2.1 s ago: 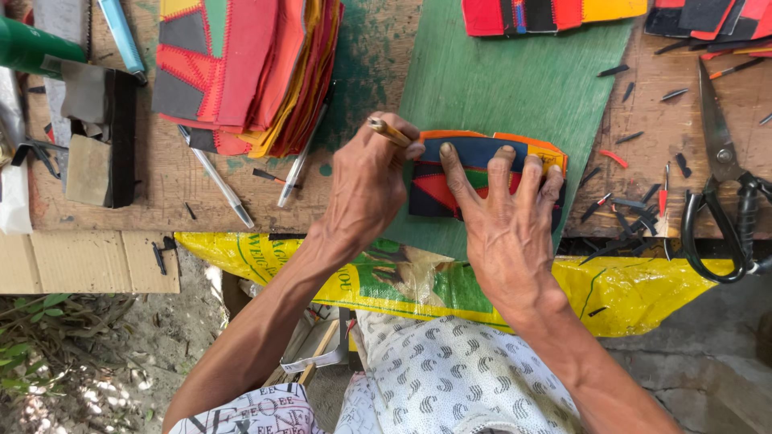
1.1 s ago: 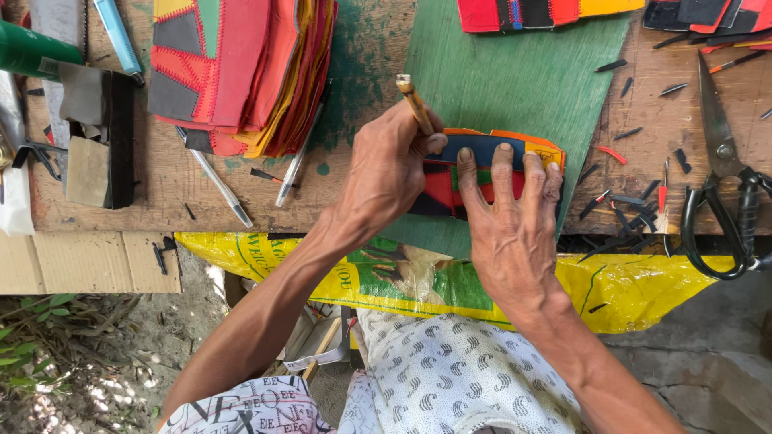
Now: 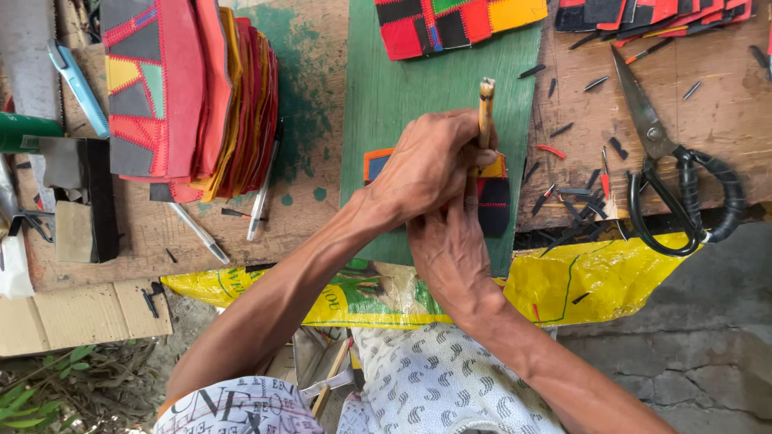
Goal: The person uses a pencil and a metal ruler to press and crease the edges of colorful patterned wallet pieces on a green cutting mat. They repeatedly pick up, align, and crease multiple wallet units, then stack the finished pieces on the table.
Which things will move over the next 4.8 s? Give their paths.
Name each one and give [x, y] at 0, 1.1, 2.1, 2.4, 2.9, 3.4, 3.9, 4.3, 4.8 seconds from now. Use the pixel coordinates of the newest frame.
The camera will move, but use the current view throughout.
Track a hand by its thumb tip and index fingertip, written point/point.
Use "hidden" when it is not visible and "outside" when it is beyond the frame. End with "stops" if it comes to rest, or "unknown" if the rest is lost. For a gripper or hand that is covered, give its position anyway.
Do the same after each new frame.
yellow pencil: [485, 118] [321, 149] [432, 195] [446, 122] [453, 143] [487, 148] [278, 251] [339, 226] outside
blue and yellow ruler strip: [434, 165] [472, 146] [487, 143] [498, 132] [496, 135] [468, 154] [454, 211] stops
patchwork wallet piece with orange flap: [437, 193] [436, 184] [436, 184] [436, 184] [436, 184] [436, 184] [441, 193] [480, 5] outside
left hand: [487, 157]/[487, 143] [358, 159]/[360, 156] [400, 190]/[405, 176] [461, 150]/[464, 143] [470, 163]/[472, 153] [486, 177]/[488, 160] [306, 250]/[307, 241] [343, 229]/[336, 214] [402, 68]/outside
right hand: [419, 227]/[415, 185] [498, 174]/[512, 135] [506, 173]/[517, 130] [509, 173]/[519, 126] [513, 170]/[520, 125] [532, 177]/[529, 142] [482, 192]/[513, 167] [504, 67]/outside [496, 78]/outside

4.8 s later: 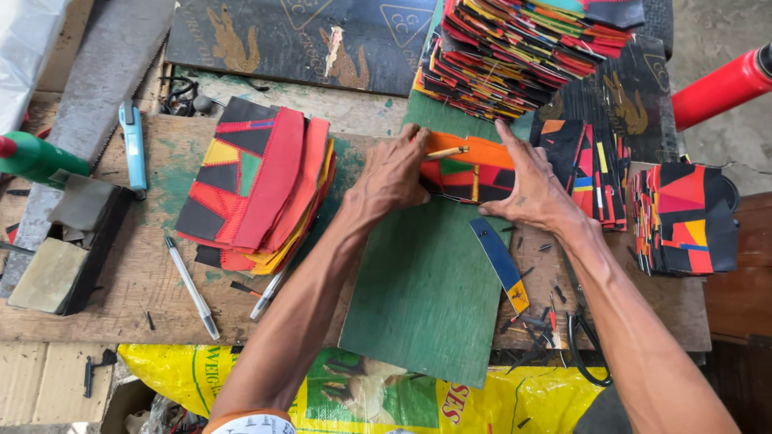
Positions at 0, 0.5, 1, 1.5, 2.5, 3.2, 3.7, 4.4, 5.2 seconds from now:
yellow pencil: [442, 153] [239, 132] [280, 121] [398, 235] [418, 238] [433, 259] [437, 261] [435, 262] [332, 251]
blue and yellow ruler strip: [499, 263] [505, 267] [538, 279] [522, 271] stops
patchwork wallet piece with orange flap: [468, 170] [451, 172] stops
patchwork wallet piece with crimson flap: [241, 172] [241, 172] [252, 181] [405, 297] [389, 318] [381, 329] [386, 330] [386, 331] [395, 270]
black-handled scissors: [574, 307] [574, 307] [574, 307] [574, 282] [517, 392] [463, 386] [466, 389] [465, 385] [596, 320]
left hand: [429, 197]/[430, 127] [250, 163]/[253, 107] [255, 172]/[252, 101] [379, 258]/[380, 244] [405, 300]/[410, 292] [404, 317]/[420, 308] [408, 317]/[422, 298] [409, 314]/[419, 294] [374, 282]/[366, 278]
right hand: [481, 217]/[502, 122] [512, 288]/[527, 264] [535, 302]/[550, 296] [559, 305]/[572, 291] [490, 427]/[504, 424] [446, 418]/[453, 407] [447, 417]/[458, 407] [459, 411]/[461, 422] [576, 344]/[617, 350]

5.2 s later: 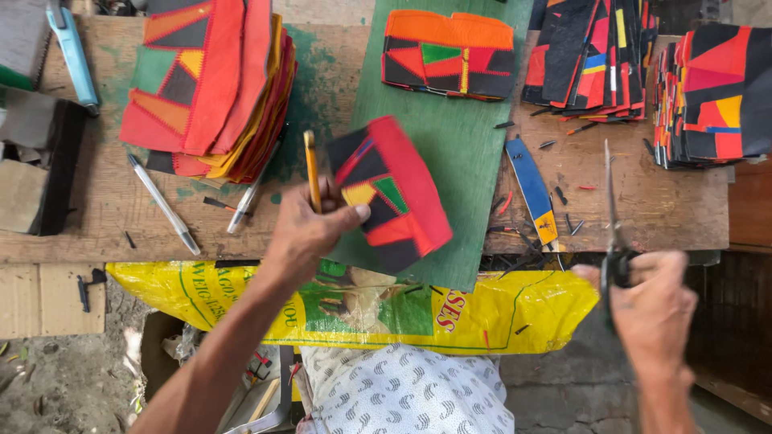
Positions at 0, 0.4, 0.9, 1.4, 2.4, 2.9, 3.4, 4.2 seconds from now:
yellow pencil: [314, 175] [370, 243] [372, 161] [490, 173] [419, 153] [421, 152] [423, 153] [415, 162]
blue and yellow ruler strip: [532, 190] [532, 190] [538, 193] [495, 199] [424, 190] [423, 189] [425, 189] [414, 190]
patchwork wallet piece with crimson flap: [388, 195] [414, 212] [418, 210] [424, 221] [413, 207] [412, 207] [412, 208] [414, 214]
black-handled scissors: [615, 247] [618, 202] [588, 181] stops
left hand: [363, 209]/[355, 205] [386, 271]/[378, 288] [377, 188]/[353, 186] [458, 187]/[459, 154] [401, 181]/[399, 168] [400, 179]/[396, 170] [401, 181]/[397, 170] [375, 175]/[384, 169]
right hand: [589, 269]/[634, 275] [610, 245]/[640, 224] [541, 225]/[568, 214] [528, 196]/[545, 178] [419, 249]/[423, 218] [412, 249]/[421, 213] [411, 248]/[420, 214] [460, 206]/[448, 193]

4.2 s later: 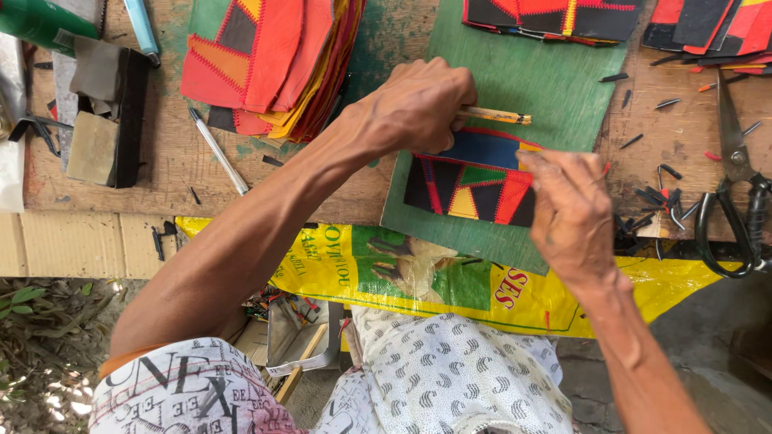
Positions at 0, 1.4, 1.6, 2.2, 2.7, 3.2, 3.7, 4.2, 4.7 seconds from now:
yellow pencil: [489, 115] [489, 119] [489, 119] [492, 118] [495, 118] [486, 86] [575, 111] [593, 144] [603, 152]
blue and yellow ruler strip: [482, 148] [490, 153] [489, 155] [492, 153] [490, 153] [493, 149] [473, 155] [458, 152] [458, 152]
left hand: [438, 129]/[449, 122] [437, 134]/[445, 127] [436, 132]/[444, 127] [438, 131]/[449, 125] [442, 127]/[452, 122] [451, 119]/[456, 84] [569, 144]/[569, 128] [559, 162]/[573, 149] [558, 156]/[586, 144]
right hand: [541, 175]/[528, 158] [551, 179]/[551, 152] [549, 181]/[551, 152] [550, 180]/[553, 153] [550, 174]/[532, 161] [493, 204]/[464, 145] [463, 211]/[465, 164] [454, 207]/[457, 165] [454, 206]/[456, 162]

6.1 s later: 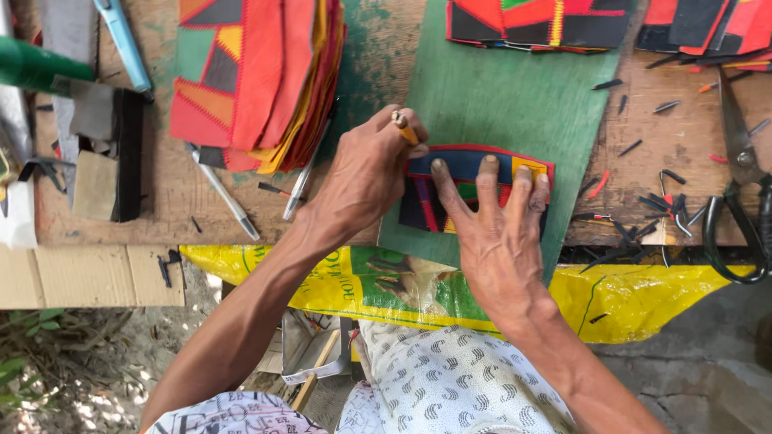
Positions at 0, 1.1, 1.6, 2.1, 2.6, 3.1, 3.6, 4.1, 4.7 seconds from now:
yellow pencil: [408, 133] [583, 102] [398, 141] [401, 144] [385, 128] [412, 129] [444, 153] [552, 121] [589, 154]
left hand: [411, 152]/[414, 143] [552, 142]/[557, 129] [412, 148]/[421, 134] [412, 158]/[409, 151] [411, 149]/[410, 140] [424, 156]/[428, 145] [429, 170]/[433, 154] [540, 165]/[540, 151] [549, 185]/[544, 164]
right hand: [478, 222]/[437, 165] [467, 223]/[452, 172] [485, 221]/[447, 165] [483, 219]/[441, 165] [488, 222]/[450, 165] [480, 216]/[460, 168] [478, 216]/[462, 167] [458, 224]/[458, 181] [470, 214]/[464, 173]

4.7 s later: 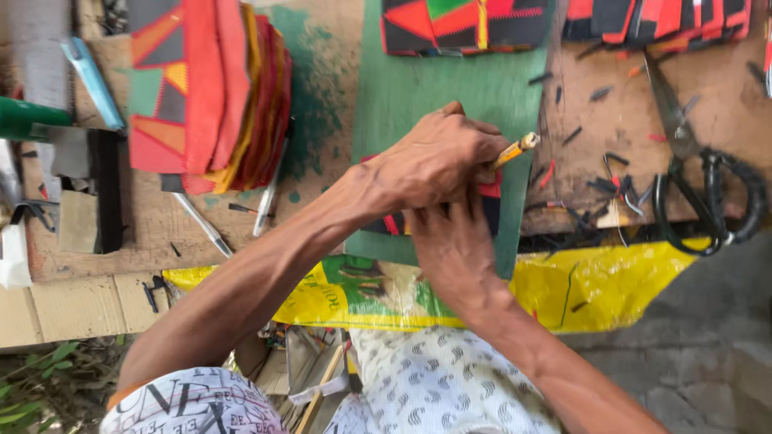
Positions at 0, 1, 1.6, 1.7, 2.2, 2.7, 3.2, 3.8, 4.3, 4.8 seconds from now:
yellow pencil: [511, 152] [323, 167] [350, 164] [357, 160] [408, 136] [431, 163] [546, 181] [192, 283] [83, 43] outside
blue and yellow ruler strip: [432, 171] [496, 134] [495, 134] [494, 133] [492, 138] [495, 137] [488, 136] [508, 184] [508, 184] [558, 151]
patchwork wallet piece with crimson flap: [431, 195] [431, 194] [431, 194] [431, 194] [431, 194] [431, 194] [431, 194] [440, 131] [413, 49] [413, 49]
patchwork wallet piece with red flap: [176, 82] [176, 82] [176, 82] [176, 82] [176, 82] [176, 82] [176, 82] [176, 82] [183, 128] [208, 69]
left hand: [482, 184]/[473, 166] [352, 165]/[349, 166] [375, 167]/[364, 166] [379, 173]/[367, 166] [444, 155]/[438, 153] [462, 167]/[456, 164] [504, 196]/[515, 165] [234, 287]/[240, 268] [119, 100]/[25, 20] [44, 93]/[21, 77]
right hand: [421, 220]/[408, 182] [487, 188]/[491, 147] [488, 186]/[493, 147] [489, 185]/[494, 145] [493, 184]/[495, 142] [494, 183]/[497, 140] [485, 196]/[490, 153] [509, 97]/[524, 61] [537, 159]/[538, 127] [577, 190]/[591, 185]

